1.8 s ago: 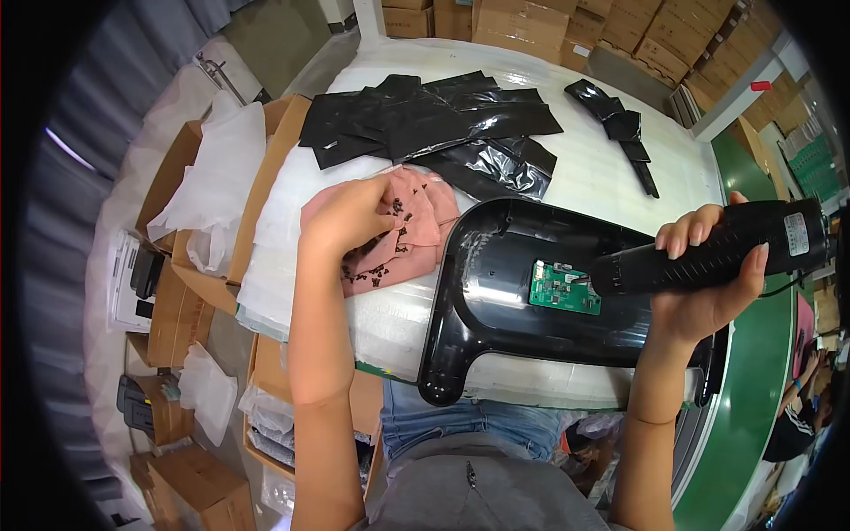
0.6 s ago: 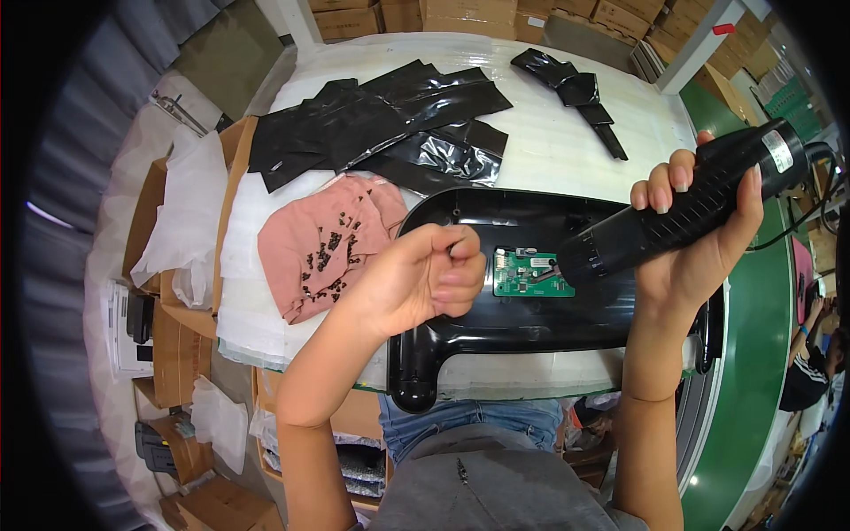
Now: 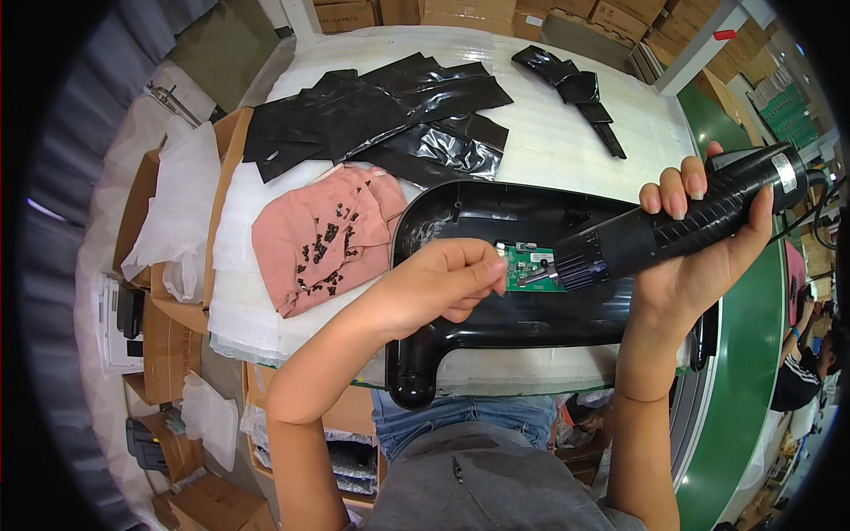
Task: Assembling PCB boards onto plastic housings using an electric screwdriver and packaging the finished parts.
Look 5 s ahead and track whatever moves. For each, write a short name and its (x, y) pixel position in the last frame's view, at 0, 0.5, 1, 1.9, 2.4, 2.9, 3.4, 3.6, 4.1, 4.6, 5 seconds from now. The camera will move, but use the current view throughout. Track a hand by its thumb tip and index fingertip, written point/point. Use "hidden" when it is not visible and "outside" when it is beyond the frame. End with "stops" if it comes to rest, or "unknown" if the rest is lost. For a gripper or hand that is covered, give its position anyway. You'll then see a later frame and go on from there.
black electric screwdriver: (680, 219) (669, 217) (653, 214) (595, 240) (594, 240) (733, 523) outside outside outside (436, 500) (414, 473)
black plastic housing: (542, 269) (542, 269) (542, 269) (542, 269) (542, 267) (650, 383) (718, 466) (725, 466) hidden hidden hidden
black plastic housing: hidden hidden hidden hidden hidden hidden hidden hidden (316, 455) (341, 435) (340, 440)
left hand: (498, 265)/(493, 292) (512, 304)/(503, 297) (483, 268)/(469, 266) (356, 202)/(342, 215) (410, 276)/(410, 218) (527, 409)/(550, 320) (716, 454)/(709, 415) (716, 489)/(724, 462) (323, 431)/(323, 426) (347, 436)/(340, 441) (344, 442)/(337, 446)
right hand: (768, 200)/(719, 147) (757, 190)/(703, 143) (730, 181)/(667, 133) (552, 265)/(570, 184) (582, 252)/(574, 173) unknown

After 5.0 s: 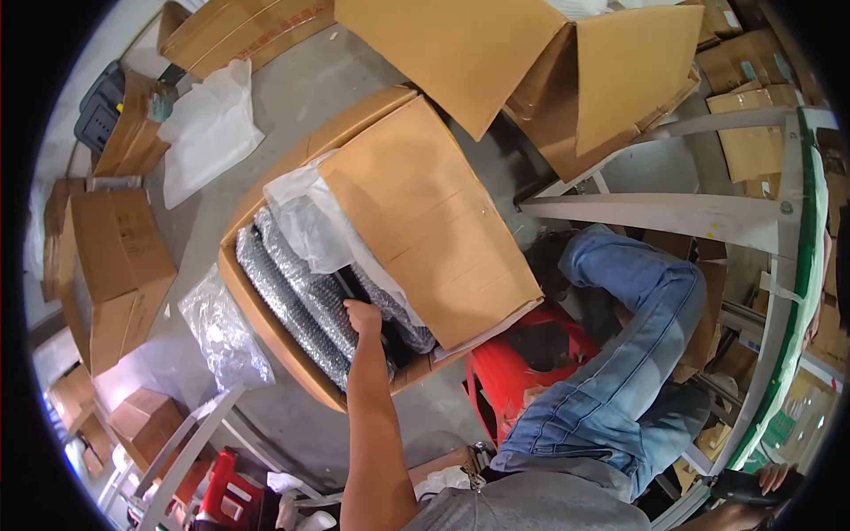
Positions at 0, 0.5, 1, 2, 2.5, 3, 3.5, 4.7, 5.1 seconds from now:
black electric screwdriver: (752, 486) (746, 482) (747, 503) hidden hidden hidden hidden hidden hidden
black plastic housing: (364, 303) (334, 313) (274, 496) (760, 399) (784, 428) stops
black plastic bag: hidden hidden hidden (824, 314) (824, 314) (807, 277) (802, 356) (811, 360) (825, 356)
left hand: (366, 308)/(350, 304) (340, 339)/(317, 332) (317, 514)/(302, 505) (735, 464)/(728, 468) (826, 325)/(822, 306) (805, 280)/(804, 247) (792, 355)/(802, 349) (825, 343)/(826, 330) unknown

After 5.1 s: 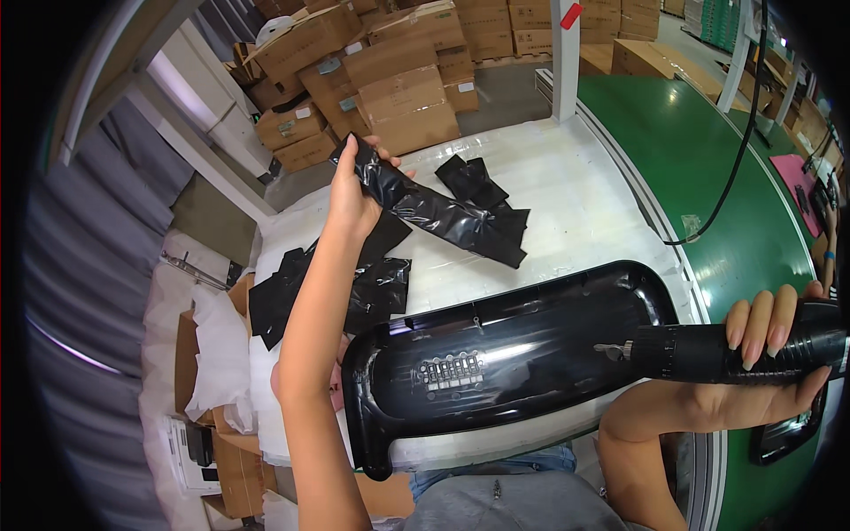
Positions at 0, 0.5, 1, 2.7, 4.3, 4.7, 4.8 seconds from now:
black electric screwdriver: (741, 349) (744, 343) (773, 315) (769, 248) (748, 286) (741, 278) (741, 282)
black plastic bag: (436, 212) (439, 210) hidden hidden (350, 233) (381, 257) (381, 257)
left hand: (357, 143)/(380, 132) (418, 164)/(423, 165) (428, 197)/(447, 196) (309, 167)/(298, 172) (271, 212)/(263, 211) (458, 283)/(493, 245) (484, 294)/(518, 255)
right hand: (819, 371)/(808, 266) (814, 362)/(805, 263) (795, 318)/(770, 242) (781, 241)/(747, 224) (811, 277)/(779, 207) stops

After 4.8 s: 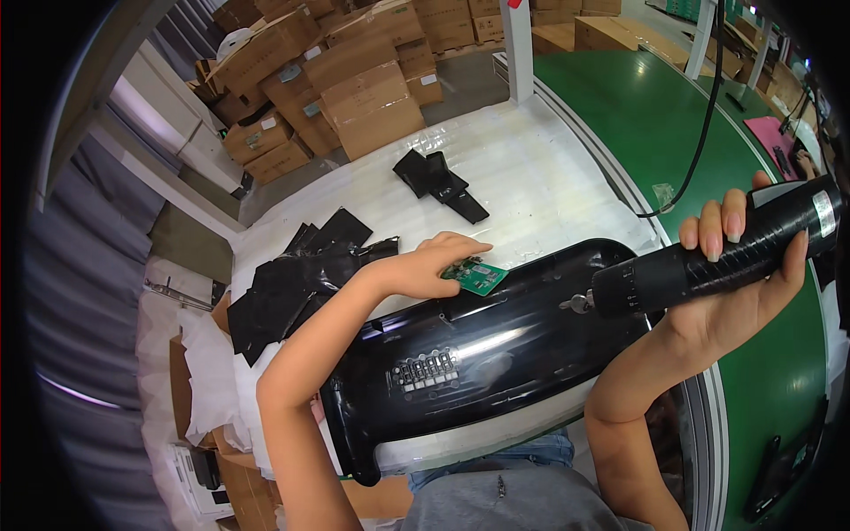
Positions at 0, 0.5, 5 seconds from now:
green circuit board: (477, 276) (451, 290) (425, 369)
left hand: (451, 289)/(480, 245) (453, 320)/(453, 264) (290, 391)/(284, 381)

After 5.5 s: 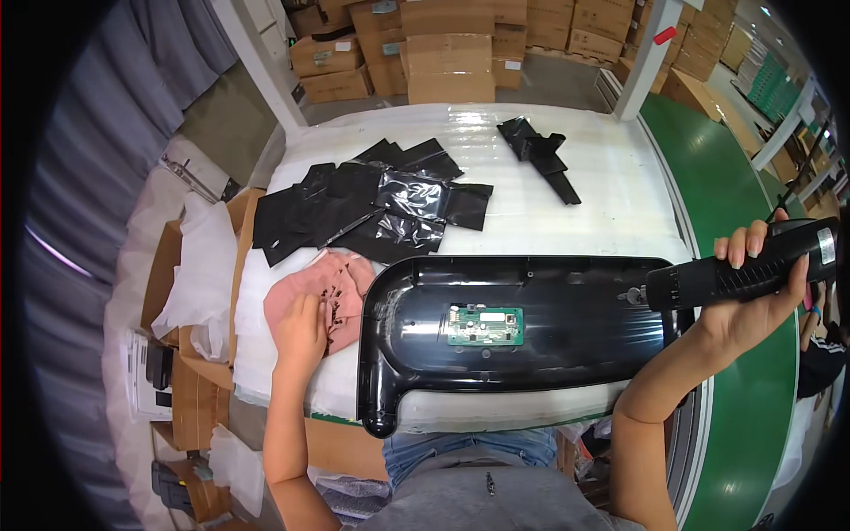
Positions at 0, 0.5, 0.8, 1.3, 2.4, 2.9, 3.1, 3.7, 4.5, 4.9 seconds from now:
black electric screwdriver: (744, 269) (754, 270) (758, 254) (763, 254) hidden hidden (608, 259) (626, 284) (610, 289) (597, 290)
small black screw: hidden hidden hidden hidden (501, 343) (500, 345) (496, 349) (501, 336) (510, 315) (500, 312)
left hand: (327, 308)/(318, 304) (325, 303)/(321, 299) (297, 286)/(299, 292) (269, 263)/(266, 287) (503, 358)/(489, 351) (498, 357)/(486, 347) (497, 357)/(481, 350) (460, 315)/(463, 321) (457, 349)/(462, 299) (457, 349)/(461, 302)
right hand: (801, 263)/(773, 205) (801, 259)/(776, 208) (779, 241)/(757, 201) (779, 241)/(759, 201) unknown

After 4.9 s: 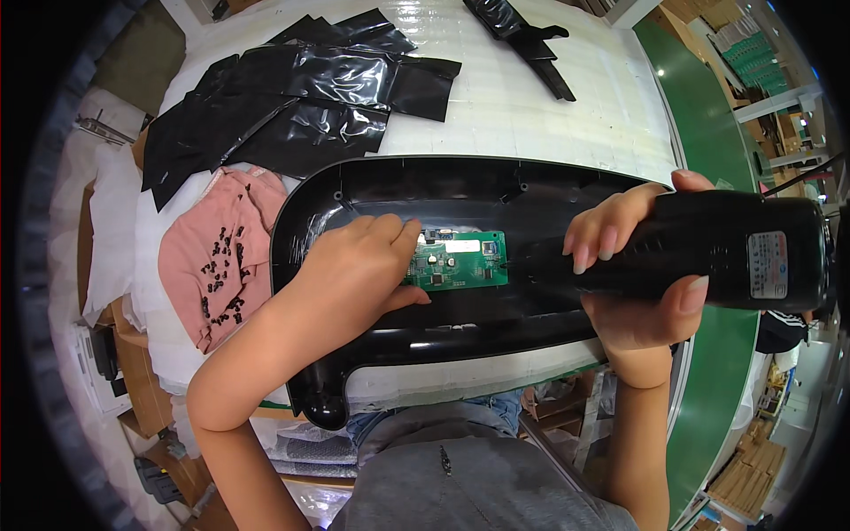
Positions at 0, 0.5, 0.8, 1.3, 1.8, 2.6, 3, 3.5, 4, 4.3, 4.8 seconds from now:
black electric screwdriver: (691, 252) (679, 244) (671, 261) (740, 284) (726, 242) (641, 195) (654, 196) (664, 197) (693, 204) (705, 220) (702, 225)
small black screw: (511, 264) (498, 264) (487, 271) hidden hidden hidden hidden hidden hidden hidden hidden
small black screw: hidden hidden hidden hidden (414, 281) hidden hidden (487, 284) (447, 244) (479, 285) (479, 296)
left hand: (418, 296)/(420, 226) (421, 294)/(423, 225) (423, 289)/(421, 227) (424, 211)/(445, 225) (436, 233)/(468, 264) (466, 246)/(509, 244) (458, 234)/(503, 271) (476, 289)/(482, 285) (448, 238)/(445, 242) (461, 299)/(454, 293) (479, 315)/(458, 295)
right hand: (728, 283)/(674, 151) (665, 271)/(640, 153) (639, 281)/(629, 163) (834, 350)/(829, 203) (820, 265)/(771, 131) (733, 140)/(657, 101) (755, 156)/(686, 105) (767, 155)/(707, 108) (789, 177)/(742, 116) (806, 208)/(765, 127) (806, 215)/(750, 116)

